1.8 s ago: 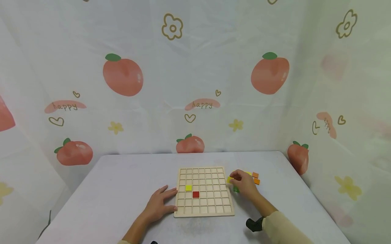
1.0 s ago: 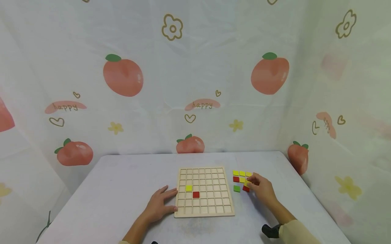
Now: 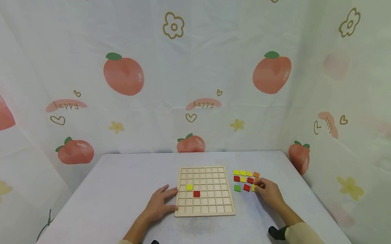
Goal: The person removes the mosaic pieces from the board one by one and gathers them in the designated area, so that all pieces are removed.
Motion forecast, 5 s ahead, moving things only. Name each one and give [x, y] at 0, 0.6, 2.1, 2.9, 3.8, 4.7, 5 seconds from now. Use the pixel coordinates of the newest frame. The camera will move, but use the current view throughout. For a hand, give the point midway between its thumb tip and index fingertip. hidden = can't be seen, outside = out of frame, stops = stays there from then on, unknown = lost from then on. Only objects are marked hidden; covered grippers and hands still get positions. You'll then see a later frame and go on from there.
right hand: [254, 189] [251, 189] [225, 178] [203, 183] [194, 196] stops

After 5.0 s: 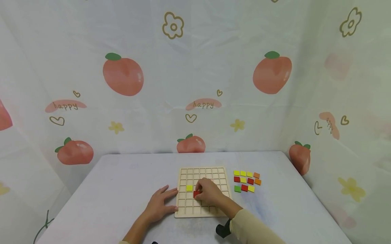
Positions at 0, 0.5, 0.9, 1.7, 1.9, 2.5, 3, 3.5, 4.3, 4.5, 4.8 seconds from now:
red square mosaic tile: [197, 194] [196, 193] [201, 189] [219, 183] [224, 182] [243, 184] [258, 189] stops
right hand: [194, 197] [192, 194] [197, 191] [216, 184] [222, 183] [241, 183] [257, 189] [260, 190] [254, 180] [249, 176] [241, 171]

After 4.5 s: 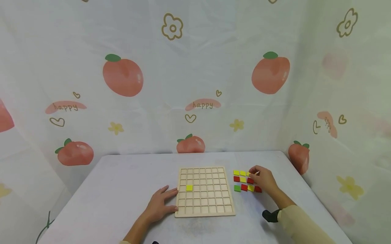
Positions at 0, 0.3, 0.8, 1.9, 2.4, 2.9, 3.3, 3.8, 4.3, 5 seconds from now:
yellow square mosaic tile: [189, 188] [189, 188] [189, 188] [189, 188] [189, 188] [189, 188] [189, 187] [189, 188] [194, 187] [204, 187]
right hand: [248, 175] [240, 171] [225, 167] [202, 173] [192, 184] [189, 191] [188, 189] [187, 189] [192, 188] [203, 187]

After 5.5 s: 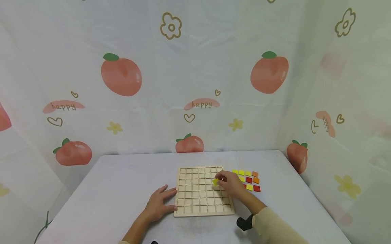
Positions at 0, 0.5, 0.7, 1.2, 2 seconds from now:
yellow square mosaic tile: [216, 182] [231, 180] [238, 181] [254, 180] hidden
right hand: [215, 182] [230, 181] [237, 181] [254, 180] unknown

